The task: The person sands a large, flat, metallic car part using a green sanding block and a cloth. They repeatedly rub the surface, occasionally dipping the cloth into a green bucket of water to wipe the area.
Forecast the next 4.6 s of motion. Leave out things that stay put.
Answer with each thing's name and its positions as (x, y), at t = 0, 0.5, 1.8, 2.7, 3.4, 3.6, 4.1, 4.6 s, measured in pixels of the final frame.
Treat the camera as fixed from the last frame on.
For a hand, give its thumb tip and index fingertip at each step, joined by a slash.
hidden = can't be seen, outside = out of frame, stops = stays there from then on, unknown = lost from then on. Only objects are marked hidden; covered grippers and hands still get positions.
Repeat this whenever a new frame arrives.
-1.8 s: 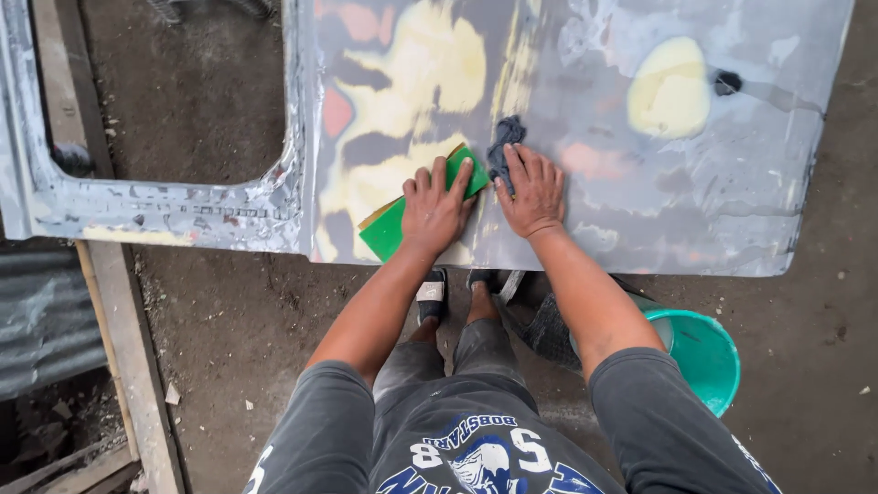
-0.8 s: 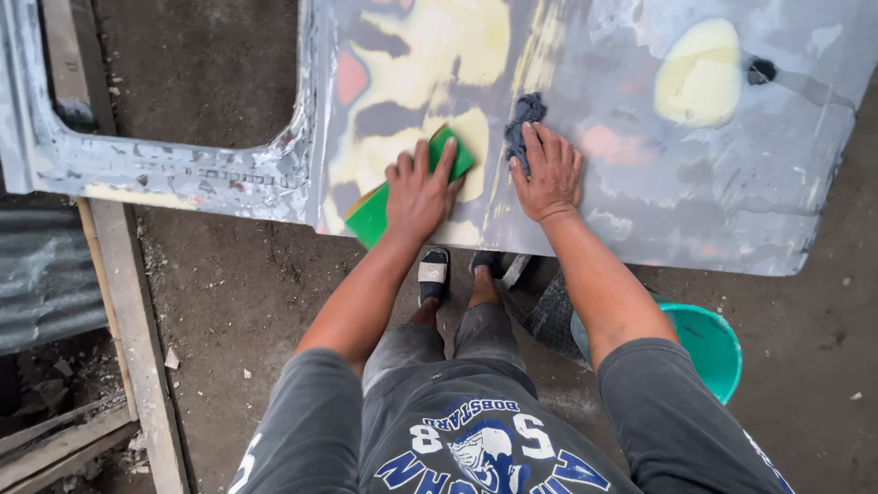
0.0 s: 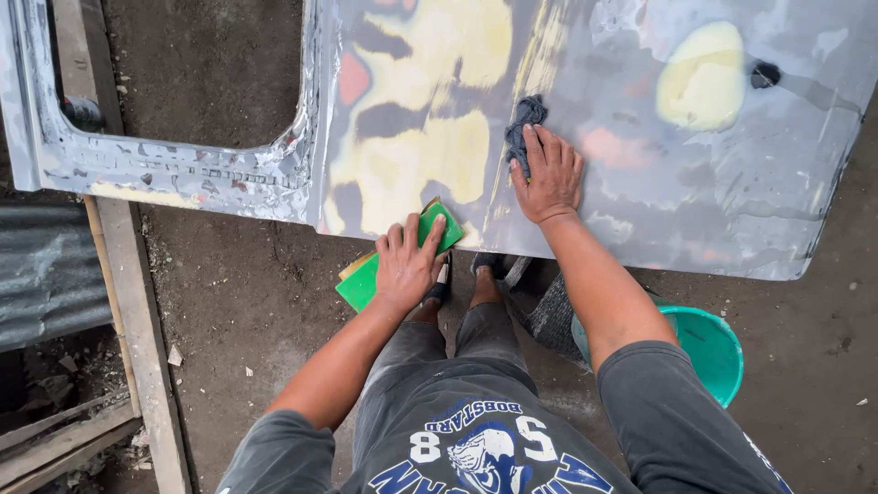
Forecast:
green sanding block: (401, 255) (409, 253) (419, 181) (401, 227) (418, 180) (412, 249) (403, 209) (427, 130)
dark grey and yellow cloth: (530, 136) (528, 135) (530, 133) (529, 134) (524, 140) (529, 140) (529, 151) (522, 180)
left hand: (445, 250)/(443, 208) (452, 253)/(455, 211) (463, 185)/(459, 141) (446, 227)/(442, 183) (464, 174)/(454, 131) (455, 246)/(448, 204) (452, 216)/(460, 175) (476, 141)/(476, 88)
right hand: (516, 165)/(529, 127) (514, 165)/(527, 127) (515, 163)/(528, 125) (514, 162)/(527, 125) (509, 167)/(523, 129) (511, 166)/(524, 129) (514, 178)/(531, 139) (507, 199)/(529, 168)

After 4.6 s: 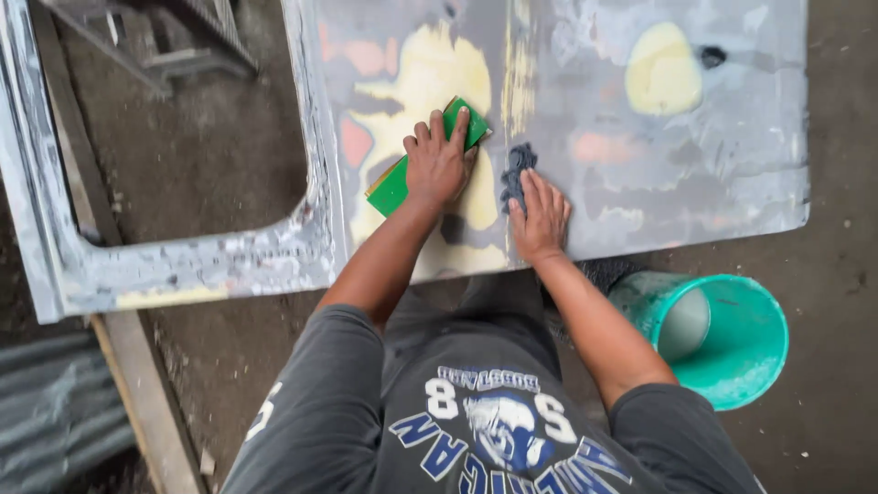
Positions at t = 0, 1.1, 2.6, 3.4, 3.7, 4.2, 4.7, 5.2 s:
green sanding block: (428, 158) (401, 153) (390, 264) (389, 183) (381, 269) (382, 223) (382, 181) (385, 205)
dark grey and yellow cloth: (523, 181) (493, 173) (476, 167) stops
left hand: (473, 156)/(464, 111) (423, 142)/(394, 102) (424, 259)/(408, 217) (420, 176)/(398, 132) (414, 265)/(396, 224) (414, 214)/(390, 173) (411, 174)/(387, 131) (415, 198)/(395, 156)
right hand: (513, 201)/(526, 170) (479, 197)/(490, 155) (467, 187)/(475, 153) stops

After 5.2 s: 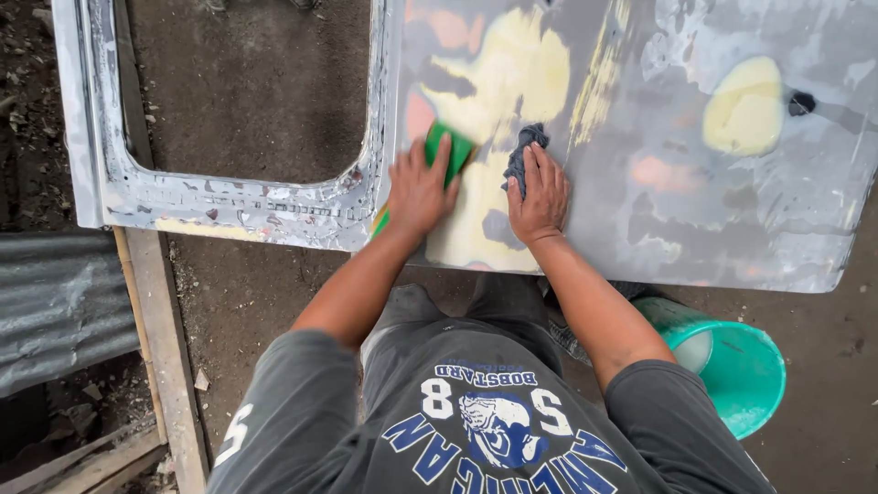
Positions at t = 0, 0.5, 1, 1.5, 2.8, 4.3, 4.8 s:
green sanding block: (423, 182) (428, 227) (436, 248) (451, 234) (445, 238) (392, 234) (381, 254)
dark grey and yellow cloth: (530, 163) (529, 166) (528, 165) (583, 139) (587, 153) stops
left hand: (454, 182)/(445, 134) (460, 229)/(455, 181) (469, 257)/(468, 211) (481, 242)/(480, 193) (478, 247)/(479, 200) (420, 231)/(400, 190) (401, 238)/(373, 200)
right hand: (512, 184)/(527, 151) (509, 184)/(525, 152) (513, 186)/(526, 154) (562, 154)/(582, 125) (534, 188)/(564, 147) (482, 217)/(490, 165) (415, 178)/(417, 129)

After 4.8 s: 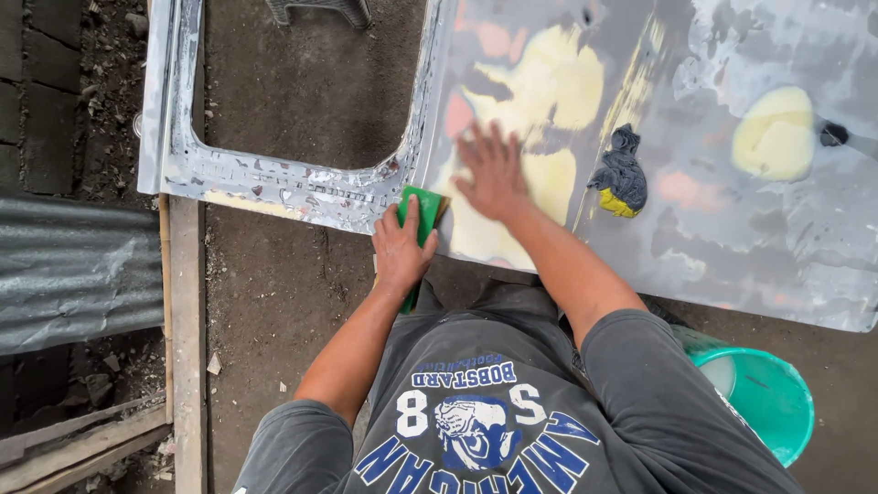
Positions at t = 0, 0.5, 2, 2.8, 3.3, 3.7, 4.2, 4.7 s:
green sanding block: (413, 248) (400, 234) (552, 214) (611, 360) (562, 369) (540, 381) (675, 393) (763, 274)
dark grey and yellow cloth: (620, 172) (620, 172) (659, 259) (675, 381) (605, 386) (545, 395) (754, 425) (825, 290)
left hand: (434, 235)/(412, 196) (422, 219)/(394, 182) (572, 184)/(570, 174) (641, 353)/(633, 366) (571, 373)/(557, 375) (552, 383)/(545, 376) (677, 398)/(675, 398) (760, 278)/(743, 270)
right hand: (454, 179)/(461, 133) (491, 229)/(492, 185) (637, 260)/(642, 249) (674, 380)/(676, 377) (593, 380)/(602, 386) (542, 397)/(553, 404) (749, 428)/(759, 422) (841, 275)/(833, 275)

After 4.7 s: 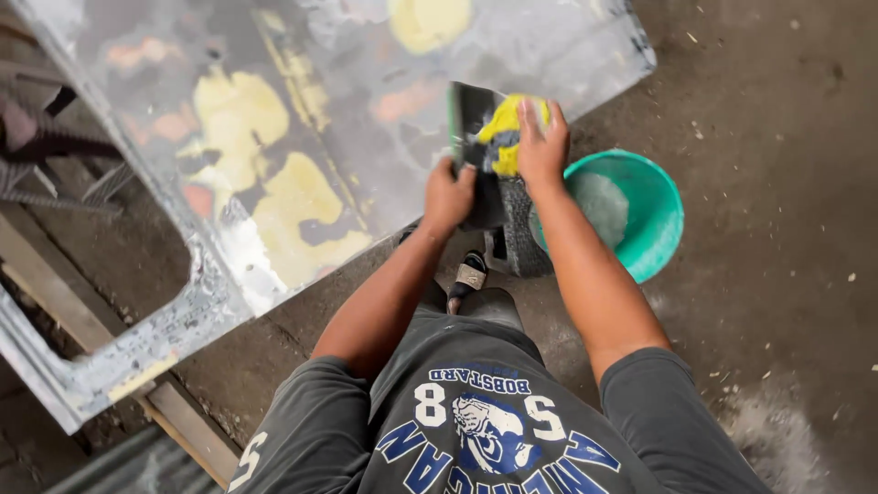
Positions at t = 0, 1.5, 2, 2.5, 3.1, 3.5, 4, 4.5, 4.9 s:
green sanding block: (476, 154) (314, 146) (326, 163) (369, 154) (314, 128) (323, 138) (319, 140) (322, 149) (347, 156)
dark grey and yellow cloth: (514, 133) hidden (352, 100) (515, 87) (526, 95) stops
left hand: (471, 164)/(462, 163) (324, 160)/(305, 156) (337, 175)/(321, 169) (383, 185)/(361, 171) (333, 162)/(305, 138) (350, 163)/(316, 123) (346, 166)/(307, 124) (353, 174)/(311, 138) (374, 185)/(332, 145)

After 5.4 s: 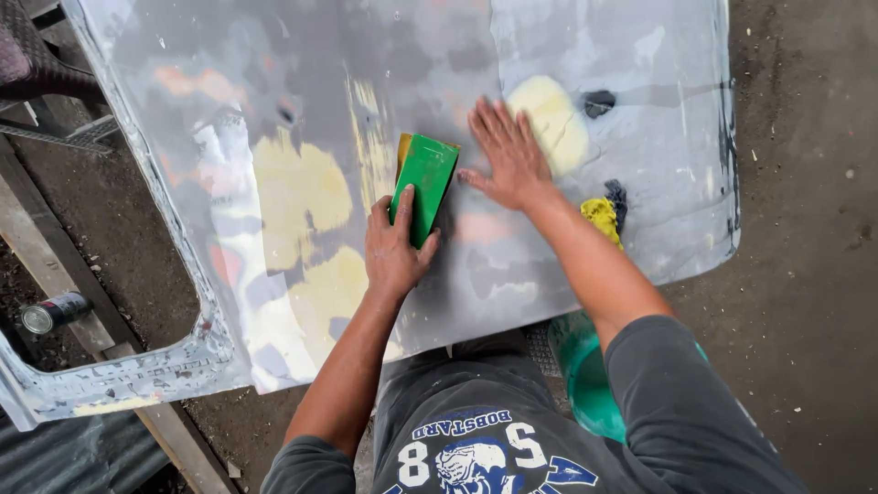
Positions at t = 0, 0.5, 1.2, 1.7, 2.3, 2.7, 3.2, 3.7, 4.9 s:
green sanding block: (418, 200) (420, 175) (479, 197) (500, 198) (517, 214) (507, 227) (625, 157) (540, 178) (553, 17)
dark grey and yellow cloth: (602, 220) (602, 220) (602, 220) (602, 220) (602, 220) (613, 206) (461, 31) (396, 94) (352, 96)
left hand: (436, 236)/(408, 186) (439, 213)/(411, 164) (498, 235)/(472, 184) (432, 258)/(413, 218) (487, 198)/(496, 157) (592, 221)/(603, 216) (491, 62)/(475, 31) (417, 139)/(411, 103) (394, 129)/(382, 92)

